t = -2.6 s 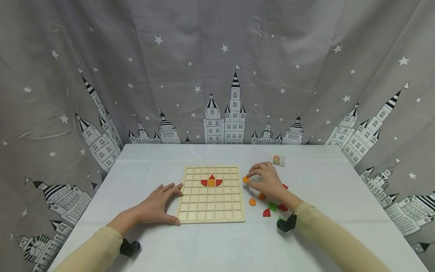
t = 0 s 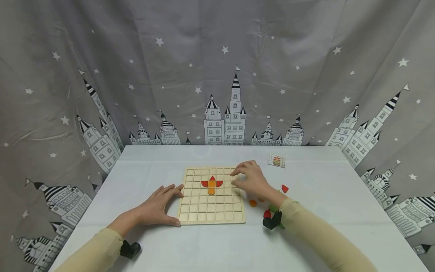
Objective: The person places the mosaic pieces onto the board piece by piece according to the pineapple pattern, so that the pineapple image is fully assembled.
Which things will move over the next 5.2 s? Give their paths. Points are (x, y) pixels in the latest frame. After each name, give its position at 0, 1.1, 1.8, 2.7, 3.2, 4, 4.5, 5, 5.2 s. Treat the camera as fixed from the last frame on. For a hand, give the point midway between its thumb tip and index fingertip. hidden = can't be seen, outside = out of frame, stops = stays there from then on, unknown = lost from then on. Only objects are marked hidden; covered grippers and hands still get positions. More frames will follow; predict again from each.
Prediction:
red quarter-circle mosaic piece: hidden (260, 189) (265, 183) (263, 183) (255, 181) (224, 188) (220, 190) stops
right hand: (224, 179) (252, 190) (255, 183) (253, 183) (244, 182) (214, 188) stops

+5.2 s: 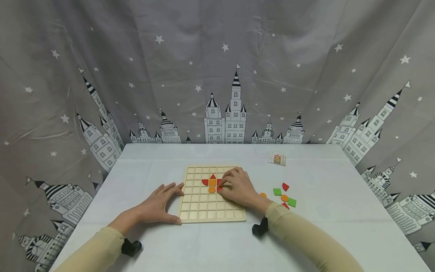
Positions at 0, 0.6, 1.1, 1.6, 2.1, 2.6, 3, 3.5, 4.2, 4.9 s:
red quarter-circle mosaic piece: (285, 187) (285, 187) (285, 187) (285, 187) (283, 184) (282, 185) (282, 185) (282, 185) (266, 177) (210, 187)
right hand: (212, 188) (244, 171) (270, 183) (277, 186) (274, 184) (277, 183) (277, 184) (276, 184) (259, 178) (204, 186)

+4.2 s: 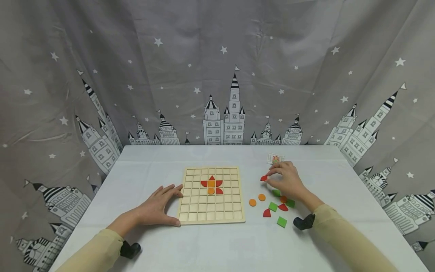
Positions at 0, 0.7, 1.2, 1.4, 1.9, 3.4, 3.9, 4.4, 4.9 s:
red quarter-circle mosaic piece: (264, 178) (209, 188) (204, 191) stops
right hand: (258, 179) (203, 187) (198, 190) (198, 190) (198, 190) (263, 180) (273, 189) stops

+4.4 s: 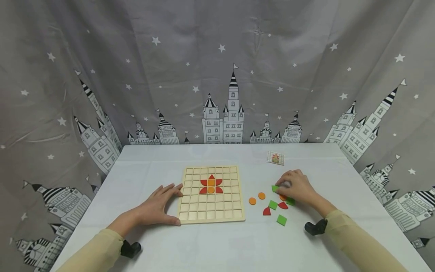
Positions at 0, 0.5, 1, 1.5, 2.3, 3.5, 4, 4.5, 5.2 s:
green square mosaic piece: (275, 188) (276, 186) (276, 186) (276, 186) (251, 185) (212, 197) stops
right hand: (268, 188) (270, 185) (270, 186) (270, 186) (246, 186) (207, 197) (206, 196) (213, 192) (248, 179)

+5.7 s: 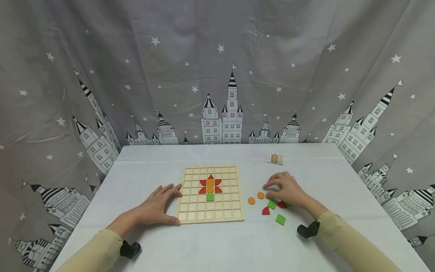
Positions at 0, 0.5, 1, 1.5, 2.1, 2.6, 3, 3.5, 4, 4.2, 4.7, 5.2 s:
orange round mosaic piece: (260, 196) (260, 196) (260, 195) (261, 195) (259, 195) (259, 195) (252, 191) (226, 195) (218, 197) stops
right hand: (256, 192) (254, 195) (253, 195) (253, 196) (251, 195) (250, 195) (243, 192) (219, 195) (210, 196) (210, 196) (211, 196) (226, 187)

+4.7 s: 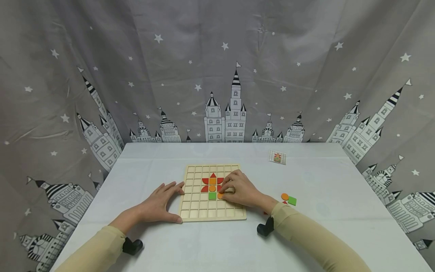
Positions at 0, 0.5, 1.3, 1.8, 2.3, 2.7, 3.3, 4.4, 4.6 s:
orange round mosaic piece: (254, 200) (254, 200) (254, 200) (254, 199) (254, 200) (254, 200) (253, 199) (220, 193) (213, 194)
right hand: (213, 194) (229, 186) (246, 198) (247, 200) (246, 200) (246, 199) (245, 199) (212, 192) (204, 194)

